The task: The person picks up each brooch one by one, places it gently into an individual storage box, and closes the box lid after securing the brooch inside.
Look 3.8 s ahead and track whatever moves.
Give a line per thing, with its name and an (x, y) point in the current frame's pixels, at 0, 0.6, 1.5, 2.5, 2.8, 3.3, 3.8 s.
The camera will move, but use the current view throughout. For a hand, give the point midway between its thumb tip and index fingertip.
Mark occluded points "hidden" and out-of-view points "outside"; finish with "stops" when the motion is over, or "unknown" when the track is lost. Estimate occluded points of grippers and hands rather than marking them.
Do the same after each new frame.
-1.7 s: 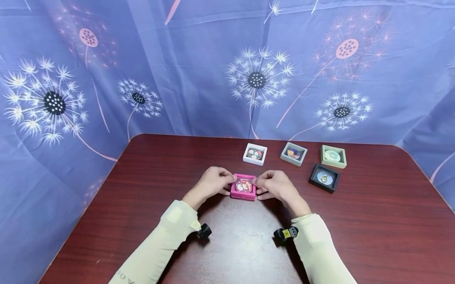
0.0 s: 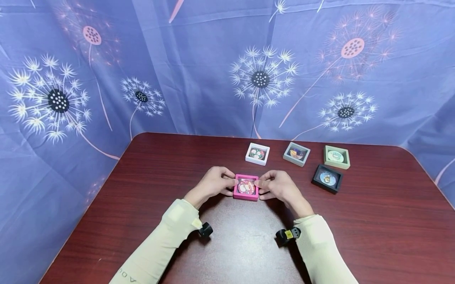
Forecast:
pink display box with brooch: (246, 187) (246, 188) (247, 188) (270, 185) (278, 183) (282, 182) (281, 182)
left hand: (239, 181) (239, 181) (239, 181) (262, 178) (270, 175) (274, 174) (274, 174)
right hand: (259, 183) (259, 183) (260, 183) (283, 180) (290, 179) (295, 178) (295, 178)

